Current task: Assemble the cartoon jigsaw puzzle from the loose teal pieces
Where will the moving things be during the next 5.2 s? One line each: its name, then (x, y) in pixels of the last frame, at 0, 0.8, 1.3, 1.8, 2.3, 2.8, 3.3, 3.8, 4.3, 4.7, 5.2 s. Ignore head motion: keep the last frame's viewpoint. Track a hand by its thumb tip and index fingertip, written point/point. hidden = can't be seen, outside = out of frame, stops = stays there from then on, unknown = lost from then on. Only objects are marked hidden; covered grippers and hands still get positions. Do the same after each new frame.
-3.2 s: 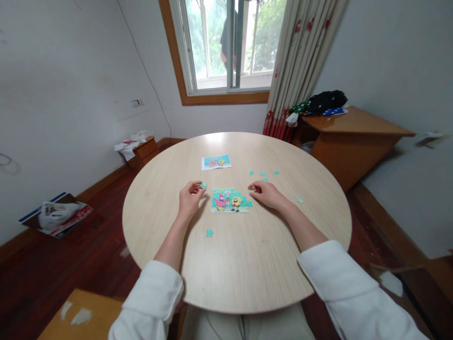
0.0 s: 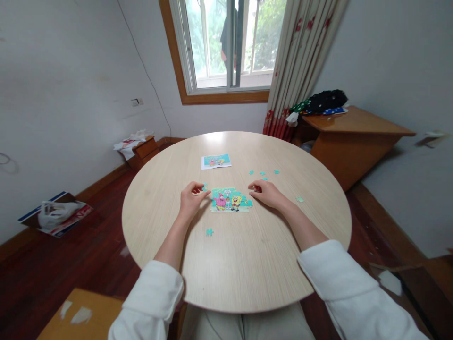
teal jigsaw piece: (205, 189) (205, 189) (205, 189) (207, 190) (210, 192) (215, 197) (216, 198) (216, 198) (219, 196) (221, 196) (219, 193)
left hand: (210, 191)/(205, 188) (210, 192)/(204, 191) (210, 192)/(205, 190) (210, 192)/(207, 188) (214, 195)/(209, 191) (219, 201)/(216, 198) (220, 202)/(217, 199) (220, 203)/(217, 199) (225, 200)/(226, 194) (228, 199)/(230, 193) (225, 197)/(225, 191)
right hand: (251, 192)/(248, 190) (251, 192)/(248, 190) (251, 193)/(249, 190) (251, 193)/(248, 190) (250, 190)/(248, 188) (247, 190)/(240, 191) (245, 192)/(237, 194) (244, 192)/(237, 194) (231, 195)/(225, 192) (227, 198)/(222, 190) (228, 197)/(226, 191)

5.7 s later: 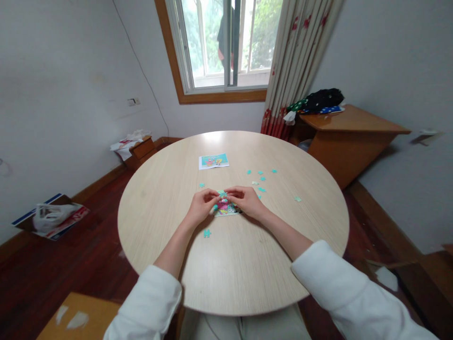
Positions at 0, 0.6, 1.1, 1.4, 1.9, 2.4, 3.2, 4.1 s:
teal jigsaw piece: (220, 195) (220, 193) (220, 193) (221, 193) (221, 194) (213, 193) (196, 186) (218, 197)
left hand: (223, 198)/(219, 198) (222, 198)/(219, 199) (222, 198)/(219, 200) (223, 198)/(220, 199) (223, 197)/(220, 199) (215, 188)/(213, 193) (196, 181)/(197, 188) (224, 204)/(224, 197)
right hand: (224, 198)/(222, 194) (224, 199)/(223, 195) (224, 199)/(223, 195) (226, 198)/(223, 194) (225, 199)/(224, 194) (234, 190)/(229, 189) (236, 186)/(235, 184) (226, 201)/(221, 195)

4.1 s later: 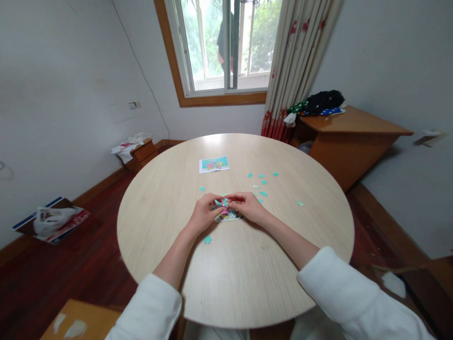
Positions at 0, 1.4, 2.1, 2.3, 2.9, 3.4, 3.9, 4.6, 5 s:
teal jigsaw piece: (219, 201) (209, 199) stops
left hand: (225, 208)/(225, 201) (208, 200)/(208, 197) (208, 201)/(209, 198) (209, 201)/(209, 198) (208, 201)/(209, 198) (207, 201)/(210, 198) (203, 200)/(209, 198) (201, 202)/(210, 201) (200, 200)/(208, 197)

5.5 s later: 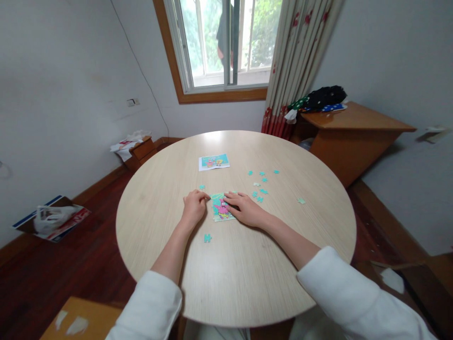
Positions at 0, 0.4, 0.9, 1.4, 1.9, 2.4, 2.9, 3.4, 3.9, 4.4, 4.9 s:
left hand: (202, 199)/(210, 200) (202, 200)/(210, 200) (196, 193)/(197, 189) (192, 188)/(191, 189) (191, 189)/(190, 191) (189, 190)/(188, 193) (188, 185)/(189, 186) (202, 194)/(207, 187) (195, 193)/(202, 191) (195, 194)/(199, 188) (187, 189)/(192, 189)
right hand: (226, 207)/(219, 201) (227, 206)/(219, 200) (239, 201)/(229, 203) (253, 185)/(247, 188) (260, 184)/(258, 182) (258, 184)/(257, 184) (257, 179)/(256, 180) (277, 172)/(273, 168) (275, 174)/(271, 167) stops

